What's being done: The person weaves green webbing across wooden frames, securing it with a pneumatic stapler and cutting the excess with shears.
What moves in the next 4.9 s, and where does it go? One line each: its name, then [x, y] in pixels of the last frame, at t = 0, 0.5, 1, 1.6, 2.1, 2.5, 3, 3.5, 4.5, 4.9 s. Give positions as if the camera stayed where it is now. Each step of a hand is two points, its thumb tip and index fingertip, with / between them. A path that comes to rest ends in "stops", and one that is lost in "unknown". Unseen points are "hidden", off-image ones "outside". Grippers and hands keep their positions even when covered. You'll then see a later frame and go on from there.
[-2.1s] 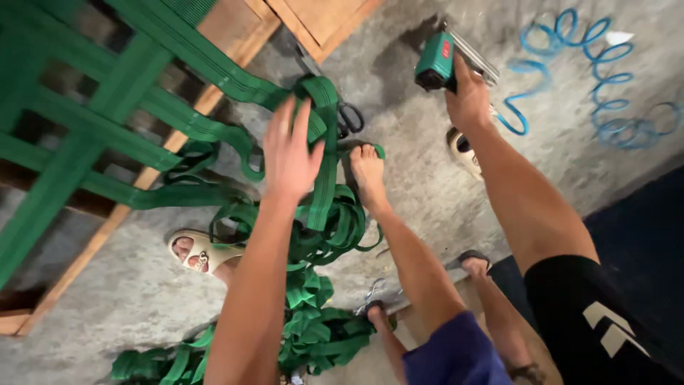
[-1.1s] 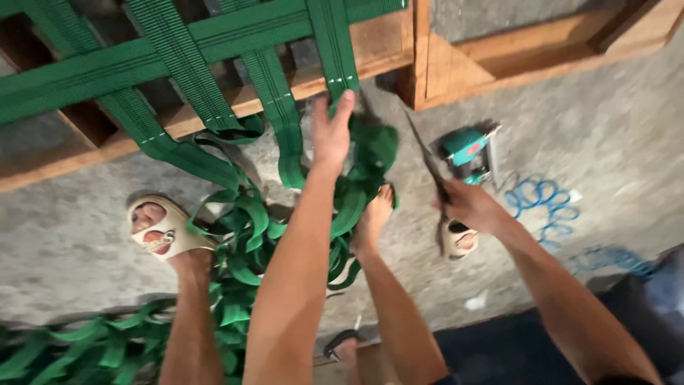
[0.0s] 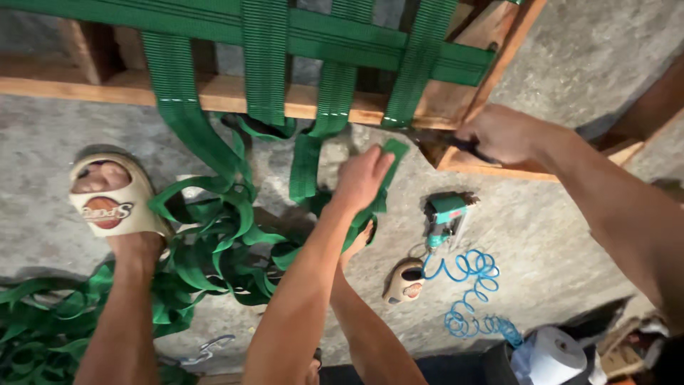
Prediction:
black-handled shears: [444, 139] [408, 128] [375, 132] [359, 125] [308, 126] [283, 129] [249, 121] [298, 134] [502, 311] [415, 316]
bundle of green webbing: [278, 235] [312, 215] [301, 214] [270, 213] [265, 217] [221, 217] [217, 221] [100, 246] outside outside
left hand: [388, 156]/[378, 159] [337, 152]/[322, 148] [327, 157]/[321, 152] [266, 150]/[260, 140] [274, 161]/[267, 150] [204, 153]/[189, 142] [208, 156]/[201, 154] [206, 290]/[183, 253] outside/[277, 376] outside/[217, 375]
right hand: [464, 158]/[464, 150] [428, 161]/[441, 146] [408, 156]/[423, 142] [390, 165]/[411, 144] [337, 149]/[365, 131] [326, 163]/[348, 142] [282, 141]/[311, 121] [323, 184]/[344, 188] [433, 340]/[449, 332] [384, 333]/[384, 329]

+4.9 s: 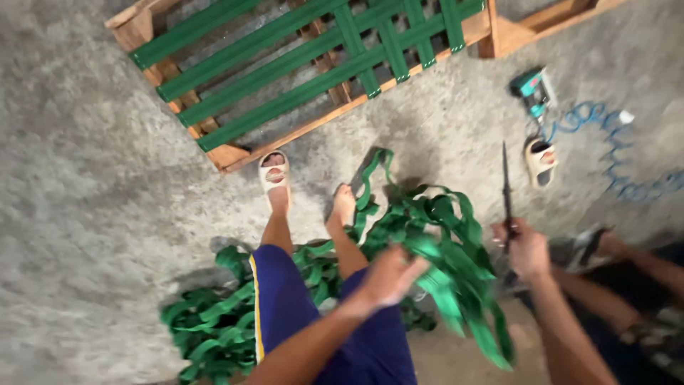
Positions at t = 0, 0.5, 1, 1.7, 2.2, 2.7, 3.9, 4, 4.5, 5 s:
black-handled shears: [508, 203] [408, 205] [411, 112] [413, 70] [423, 66] stops
bundle of green webbing: [444, 257] [366, 166] [337, 88] [330, 23] [346, 55] [413, 92] stops
green webbing strap: hidden hidden hidden hidden hidden [363, 96] [404, 118] [398, 109] [356, 78] [357, 76]
left hand: [413, 255]/[403, 255] [359, 224]/[357, 217] [228, 104]/[228, 104] outside [273, 2]/outside [361, 54]/[374, 46] [363, 99]/[365, 94] [338, 109]/[340, 108] [350, 66]/[349, 47] [354, 49]/[352, 36]
right hand: [500, 229]/[503, 229] [392, 217]/[400, 220] [404, 118]/[407, 120] [381, 70]/[396, 58] [340, 78]/[341, 74] [369, 120]/[374, 106] [398, 124]/[404, 124] [393, 119]/[395, 122] [359, 90]/[366, 83] [362, 64]/[368, 49]

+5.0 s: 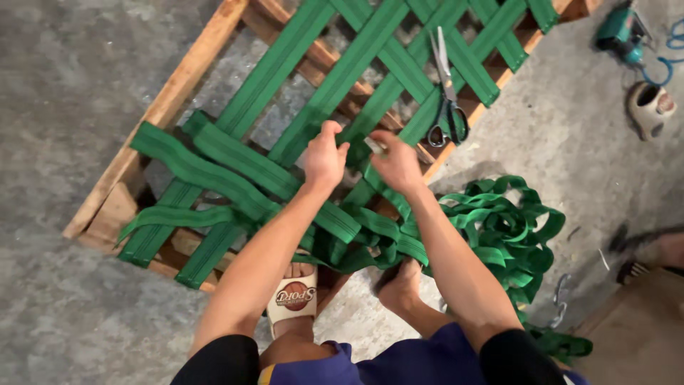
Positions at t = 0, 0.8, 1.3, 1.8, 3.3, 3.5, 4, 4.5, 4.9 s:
green webbing strap: [369, 171] [265, 117] [255, 77] [257, 84] [231, 61] stops
green webbing strap: [256, 166] [256, 166] [256, 166] [321, 205] [280, 153] [266, 129] [246, 123] [141, 65] [141, 65]
green webbing strap: [203, 173] [203, 173] [203, 173] [203, 173] [203, 173] [203, 173] [203, 173] [313, 152] [363, 197]
left hand: [349, 146]/[337, 132] [233, 57]/[206, 25] [203, 6]/[199, 0] [117, 2]/outside [265, 153]/[266, 141] [241, 108]/[232, 88] [197, 80]/[193, 67] [225, 161]/[214, 121] [257, 257]/[265, 235]
right hand: [369, 159]/[366, 136] [246, 63]/[237, 48] [218, 113]/[225, 99] [351, 228]/[339, 208] [280, 161]/[286, 144] [272, 125]/[276, 127] [228, 164]/[241, 146] [313, 177]/[308, 162] [388, 224]/[386, 223]

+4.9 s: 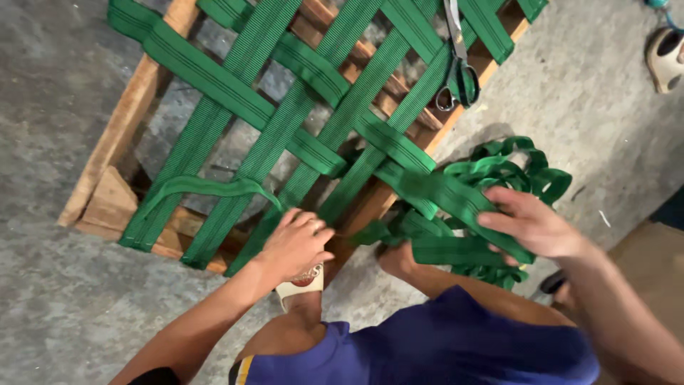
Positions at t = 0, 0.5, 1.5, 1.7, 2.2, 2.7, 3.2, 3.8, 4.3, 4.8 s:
green webbing strap: [454, 198] [300, 165] [255, 203] [317, 143] [398, 236] [344, 219] [275, 158] [260, 144] [255, 146] [211, 81]
left hand: [329, 257]/[333, 234] [351, 213]/[352, 206] [164, 131]/[96, 129] [345, 186]/[333, 177] [297, 170]/[286, 155] [318, 173]/[304, 156] [260, 142]/[254, 131] [228, 123]/[209, 103] [215, 110]/[203, 101] [175, 72]/[168, 62]
right hand: [473, 218]/[468, 216] [376, 175]/[337, 148] [412, 255]/[414, 223] [404, 218]/[402, 163] [390, 240]/[378, 227] [317, 190]/[315, 167] [367, 231]/[355, 195] [329, 194]/[329, 152] [257, 119]/[257, 122] [243, 167]/[245, 139]

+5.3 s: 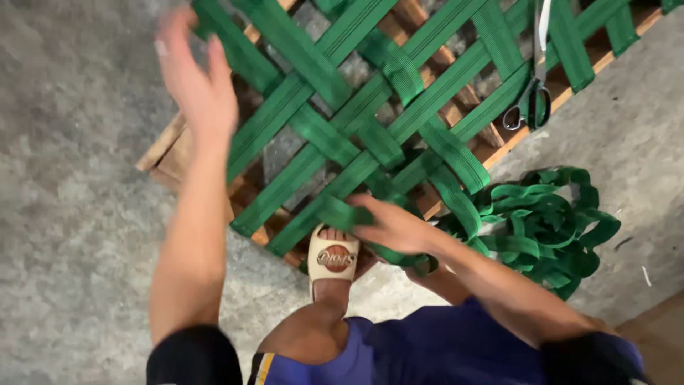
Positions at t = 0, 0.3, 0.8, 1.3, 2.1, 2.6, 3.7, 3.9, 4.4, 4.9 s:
green webbing strap: [315, 128] [322, 149] stops
green webbing strap: [347, 214] [399, 273] [379, 255] [333, 213] [272, 185] [347, 197] hidden hidden [257, 139] [257, 139]
left hand: [222, 48]/[204, 27] [355, 210]/[357, 198] [375, 224]/[369, 207] [330, 206]/[324, 193] [168, 153]/[179, 144] [299, 89]/[255, 55] [540, 99]/[550, 57] [560, 84]/[574, 43] [597, 84]/[613, 28] [353, 7]/outside
right hand: [358, 237]/[348, 209] [406, 279]/[404, 264] [371, 232]/[371, 216] [343, 217]/[347, 181] [408, 183]/[404, 172] [659, 189]/[659, 176] outside outside [643, 210]/[670, 196] outside

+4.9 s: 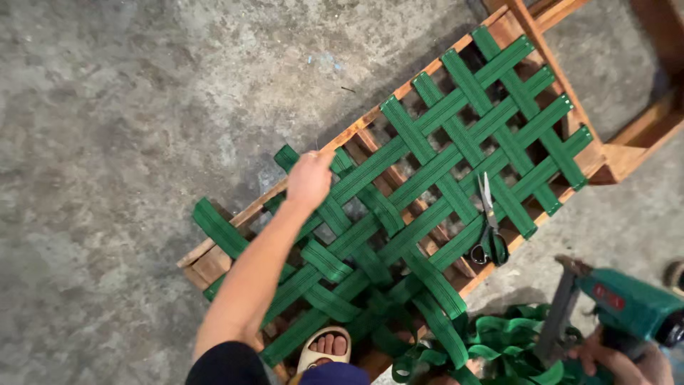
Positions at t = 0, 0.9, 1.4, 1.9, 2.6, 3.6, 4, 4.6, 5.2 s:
teal pneumatic stapler: [609, 307] [355, 170] [354, 176] [363, 167] [353, 172] [337, 159] [317, 176] stops
green webbing strap: [379, 209] [369, 216] [370, 230] [378, 225] [353, 194] [347, 169] [344, 156] stops
green webbing strap: [329, 212] [329, 212] [329, 212] [329, 212] [329, 212] [329, 202] [335, 216] [333, 203] [340, 202]
blue coiled air hose: [656, 312] [505, 275] [501, 282] [516, 286] [515, 294] [507, 291] [498, 290] [491, 285] [499, 283]
left hand: [327, 169]/[325, 156] [346, 200]/[346, 193] [350, 198]/[352, 193] [354, 199]/[354, 193] [330, 159]/[323, 165] [311, 178]/[310, 170] [326, 208]/[326, 200] [308, 179]/[305, 185] [317, 173]/[310, 176]
right hand: [592, 343]/[593, 333] [359, 203]/[364, 182] [359, 205]/[357, 191] [364, 194]/[371, 179] [365, 185]/[369, 190] [344, 190]/[346, 178] [335, 205]/[337, 191] [340, 188]/[346, 190] [339, 194]/[342, 198]

